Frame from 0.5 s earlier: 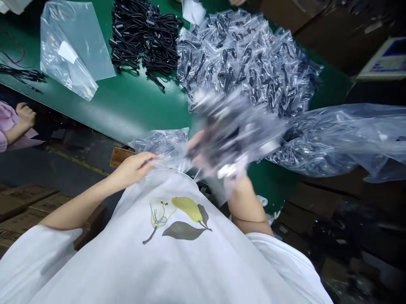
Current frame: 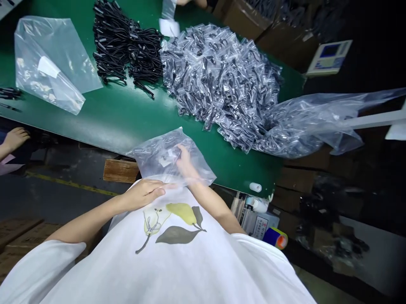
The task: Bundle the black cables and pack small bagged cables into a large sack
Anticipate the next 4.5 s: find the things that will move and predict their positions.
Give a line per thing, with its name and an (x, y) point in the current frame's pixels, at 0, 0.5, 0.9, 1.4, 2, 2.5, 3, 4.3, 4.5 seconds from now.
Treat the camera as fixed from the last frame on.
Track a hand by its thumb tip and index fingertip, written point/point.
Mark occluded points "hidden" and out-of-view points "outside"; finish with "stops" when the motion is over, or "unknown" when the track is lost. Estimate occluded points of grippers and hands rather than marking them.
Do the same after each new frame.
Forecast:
large clear plastic sack: (170, 162) (177, 165) (174, 166) (174, 166) (174, 166) (174, 166) (174, 166) (191, 159) (178, 157)
bunch of small bagged cables: hidden hidden hidden hidden hidden hidden (266, 81) (270, 108) (239, 123)
left hand: (165, 189)/(171, 193) (177, 186)/(188, 189) (217, 84)/(224, 78) (221, 83)/(219, 79) (218, 81)/(214, 88) (220, 52)/(223, 55) (214, 68)/(220, 65) (214, 141)/(213, 111) (188, 149)/(187, 147)

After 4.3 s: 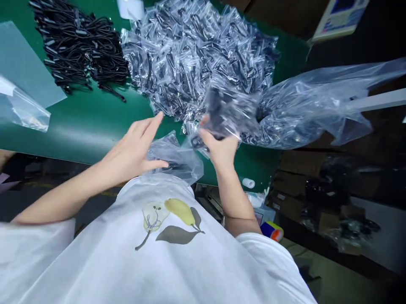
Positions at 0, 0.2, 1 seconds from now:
large clear plastic sack: (174, 162) (162, 160) (161, 171)
bunch of small bagged cables: (230, 114) (202, 131) (147, 165)
left hand: (168, 160)/(167, 123) (144, 169)/(149, 163) (141, 215)/(153, 220)

